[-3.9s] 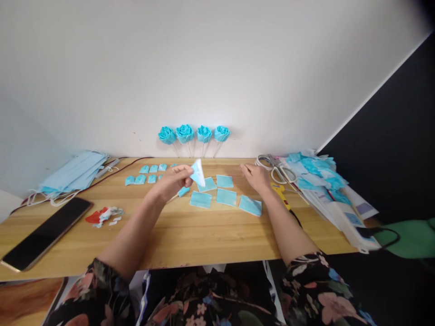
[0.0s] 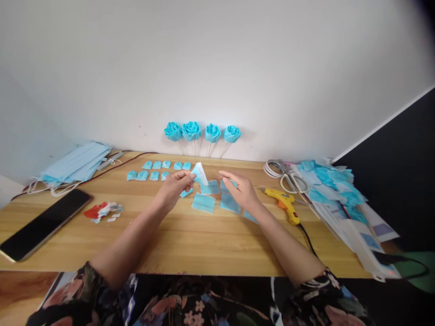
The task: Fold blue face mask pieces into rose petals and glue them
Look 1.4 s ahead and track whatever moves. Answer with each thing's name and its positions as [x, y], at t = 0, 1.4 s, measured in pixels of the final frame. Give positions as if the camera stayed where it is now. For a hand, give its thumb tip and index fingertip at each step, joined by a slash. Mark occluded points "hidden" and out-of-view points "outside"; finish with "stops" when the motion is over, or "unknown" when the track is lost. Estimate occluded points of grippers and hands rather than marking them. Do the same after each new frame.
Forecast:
right hand: [224, 178]/[216, 174] [197, 175]/[199, 175]

